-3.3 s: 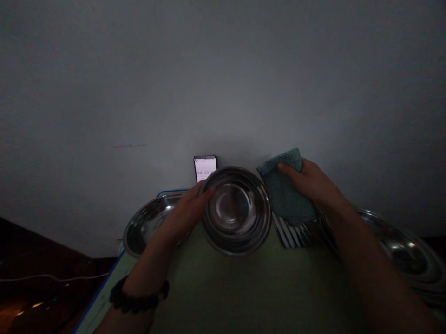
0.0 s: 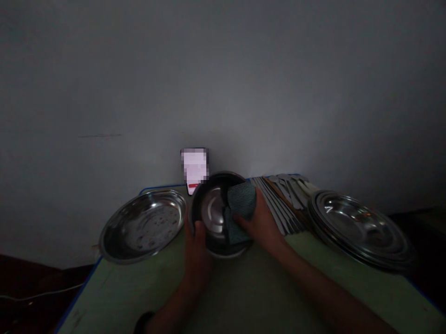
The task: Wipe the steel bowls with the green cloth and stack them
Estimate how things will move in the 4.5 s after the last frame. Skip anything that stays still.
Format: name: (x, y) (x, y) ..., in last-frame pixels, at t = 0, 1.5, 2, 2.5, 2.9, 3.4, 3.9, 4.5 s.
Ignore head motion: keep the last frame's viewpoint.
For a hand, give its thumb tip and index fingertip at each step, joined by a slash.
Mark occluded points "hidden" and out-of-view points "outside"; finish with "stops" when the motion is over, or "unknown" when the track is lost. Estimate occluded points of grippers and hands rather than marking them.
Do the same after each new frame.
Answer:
deep steel bowl: (223, 214) (241, 221) (232, 224) (223, 162) (231, 153) (239, 203) (223, 142) (234, 194)
green cloth: (240, 210) (253, 195) (238, 183) (244, 170) (250, 171) (255, 173) (249, 169) (259, 174)
left hand: (195, 219)/(193, 203) (216, 215)/(210, 198) (226, 180)/(228, 192) (202, 136)/(200, 129) (212, 153)/(199, 139) (234, 167)/(247, 158) (192, 143)/(180, 126) (227, 160)/(232, 150)
right hand: (238, 214)/(252, 188) (254, 188)/(249, 187) (234, 185)/(237, 164) (243, 159)/(239, 163) (248, 166)/(248, 163) (253, 171)/(255, 174) (251, 155)/(247, 162) (254, 166)/(254, 169)

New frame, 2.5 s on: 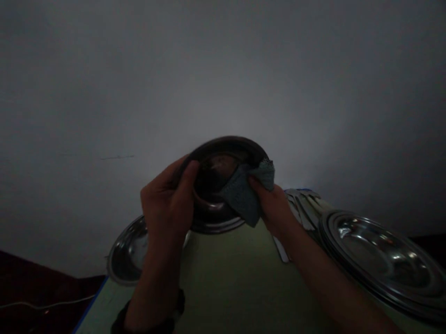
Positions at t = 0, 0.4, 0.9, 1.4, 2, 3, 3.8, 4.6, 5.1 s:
deep steel bowl: (224, 185) (233, 173) (241, 228) (225, 165) (236, 218) (235, 227) (231, 169) (227, 195) (221, 168)
green cloth: (247, 190) (254, 189) (258, 194) (252, 189) (263, 195) (262, 204) (248, 198) (256, 190) (253, 191)
left hand: (201, 165)/(201, 156) (213, 176)/(201, 162) (234, 192)/(247, 182) (193, 170)/(182, 154) (226, 185)/(233, 174) (226, 195)/(230, 193) (210, 173)/(203, 162) (210, 175)/(212, 169) (198, 166)/(191, 153)
right hand: (245, 180)/(242, 182) (252, 185)/(251, 180) (256, 191)/(258, 194) (253, 176)/(250, 182) (256, 187)/(257, 189) (255, 196)/(253, 201) (241, 190)/(241, 188) (255, 176)/(254, 187) (254, 176)/(246, 184)

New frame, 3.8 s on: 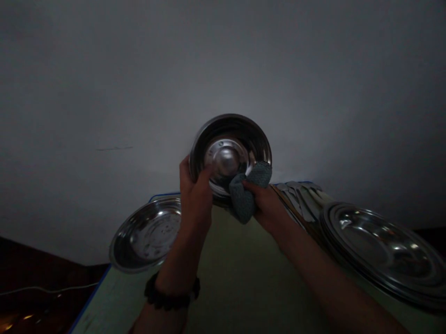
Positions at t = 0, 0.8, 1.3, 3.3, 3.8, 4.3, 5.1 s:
deep steel bowl: (231, 160) (226, 187) (220, 159) hidden hidden (233, 180) (230, 240)
green cloth: (247, 189) (256, 182) (253, 182) (248, 180) (228, 179) (242, 189) (260, 178)
left hand: (208, 163)/(201, 152) (208, 164)/(210, 159) (196, 156)/(188, 142) unknown
right hand: (241, 182)/(241, 180) (256, 167)/(254, 178) (254, 167)/(246, 176) (253, 189)/(237, 185) (222, 203)/(208, 192) (242, 210)/(241, 210) (277, 150)/(254, 166)

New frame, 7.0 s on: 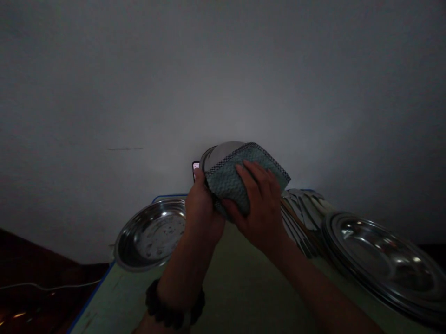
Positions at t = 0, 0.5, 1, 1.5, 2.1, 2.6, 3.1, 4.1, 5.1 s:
deep steel bowl: (226, 172) (238, 222) (229, 187) (232, 189) (236, 192) (231, 219) (232, 226) (218, 171) (264, 254)
green cloth: (244, 175) (251, 192) (261, 179) (244, 179) (264, 180) (246, 190) (252, 191) (254, 178) (285, 204)
left hand: (201, 168)/(224, 162) (236, 170)/(239, 197) (196, 169)/(210, 164) (212, 175)/(220, 174) (205, 159)/(215, 177) (225, 170)/(234, 186) (231, 164)/(238, 197) (185, 169)/(197, 159) (251, 189)/(249, 210)
right hand: (226, 201)/(238, 169) (258, 176)/(243, 163) (270, 168)/(256, 159) (228, 198)/(227, 169) (266, 168)/(258, 159) (239, 196)/(236, 166) (246, 192)/(238, 169) (258, 186)/(265, 150) (268, 192)/(260, 199)

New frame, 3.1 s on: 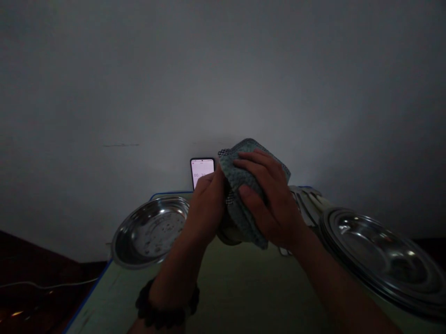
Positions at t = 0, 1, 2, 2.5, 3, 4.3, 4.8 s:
deep steel bowl: (230, 223) (216, 167) (263, 250) (254, 198) (245, 166) (241, 211) (227, 172)
green cloth: (251, 187) (252, 174) (284, 200) (291, 164) (296, 160) (279, 173) (265, 189)
left hand: (229, 160)/(236, 193) (182, 166)/(195, 155) (249, 185)/(248, 206) (215, 163)/(221, 182) (205, 167)/(213, 168) (203, 156)/(208, 173) (183, 171)/(202, 163)
right hand: (244, 188)/(237, 165) (256, 182)/(263, 145) (267, 188)/(259, 195) (283, 155)/(273, 162) (292, 153)/(275, 154) (276, 159)/(260, 168) (269, 172)/(254, 163)

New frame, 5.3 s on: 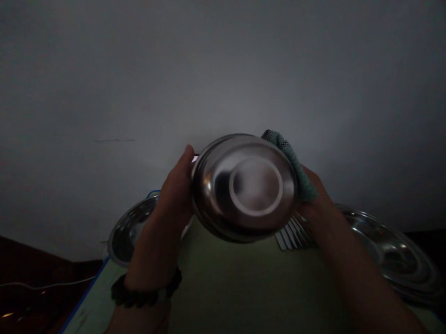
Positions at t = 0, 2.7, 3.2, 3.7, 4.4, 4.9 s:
deep steel bowl: (244, 188) (294, 237) (316, 239) (356, 247) hidden hidden
green cloth: (293, 161) hidden (246, 215) (246, 215) (246, 215) (242, 224)
stack of steel bowls: (385, 252) (380, 244) (321, 218) (359, 226) (365, 241) (353, 239)
left hand: (198, 145)/(212, 163) (285, 202)/(277, 194) (277, 193)/(280, 191) (323, 203)/(321, 210) (312, 209)/(302, 204) (199, 213)/(189, 219)
right hand: (281, 155)/(266, 162) (388, 226)/(372, 216) (335, 191)/(334, 181) (359, 210)/(352, 194) (352, 211)/(349, 199) (240, 227)/(240, 218)

